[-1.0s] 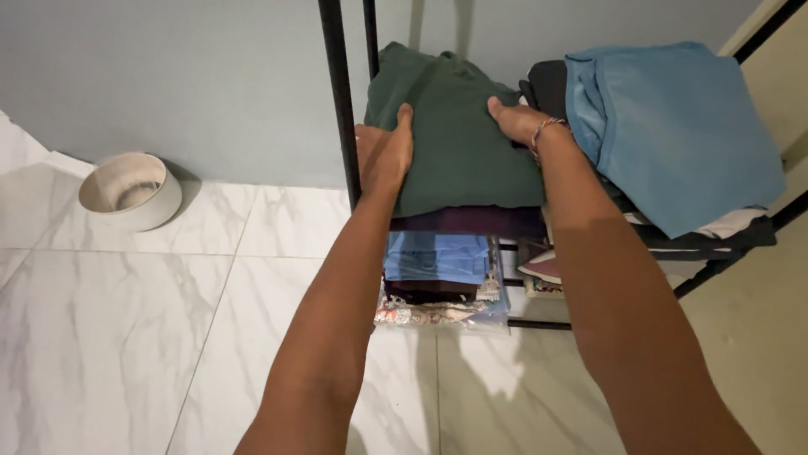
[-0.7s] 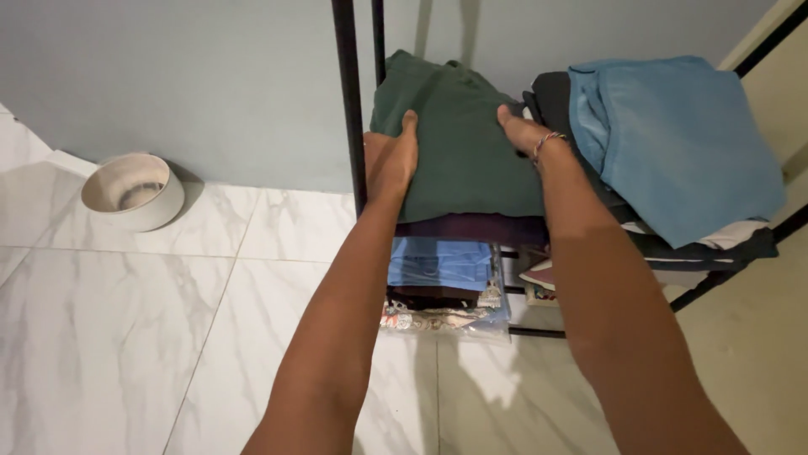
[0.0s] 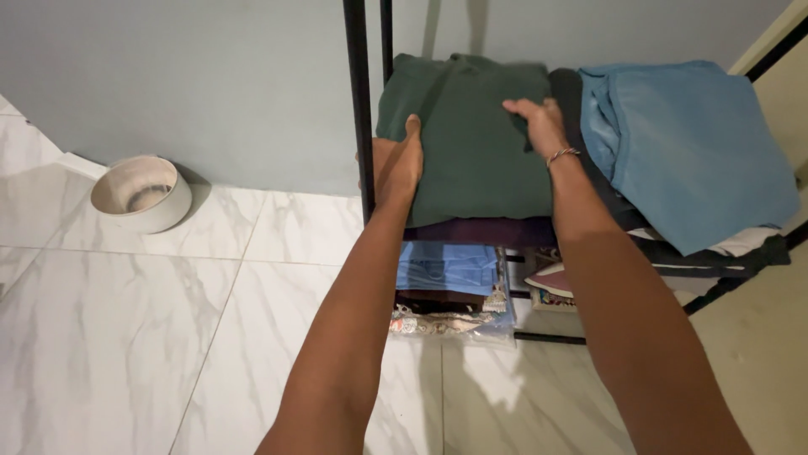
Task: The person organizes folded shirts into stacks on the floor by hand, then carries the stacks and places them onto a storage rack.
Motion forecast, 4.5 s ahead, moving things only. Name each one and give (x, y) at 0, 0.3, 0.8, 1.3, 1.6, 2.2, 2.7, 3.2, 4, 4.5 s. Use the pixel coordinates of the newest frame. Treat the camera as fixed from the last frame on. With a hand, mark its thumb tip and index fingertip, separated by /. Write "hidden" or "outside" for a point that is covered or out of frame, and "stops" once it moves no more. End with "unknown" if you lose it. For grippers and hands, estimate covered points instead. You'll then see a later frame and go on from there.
left hand: (416, 119)/(371, 143) (403, 115)/(383, 149) (403, 119)/(372, 149) (437, 105)/(412, 72) (461, 117)/(436, 92) (485, 135)/(463, 106) (523, 186)/(499, 138) (520, 183)/(493, 132) (233, 386)/(252, 337) outside
right hand: (513, 101)/(517, 104) (499, 109)/(544, 112) (506, 102)/(524, 88) (510, 118)/(548, 101) (521, 141)/(548, 140) (541, 179)/(540, 163) (491, 112)/(529, 98) (491, 105)/(519, 102) (268, 356)/(230, 336) (29, 449)/outside

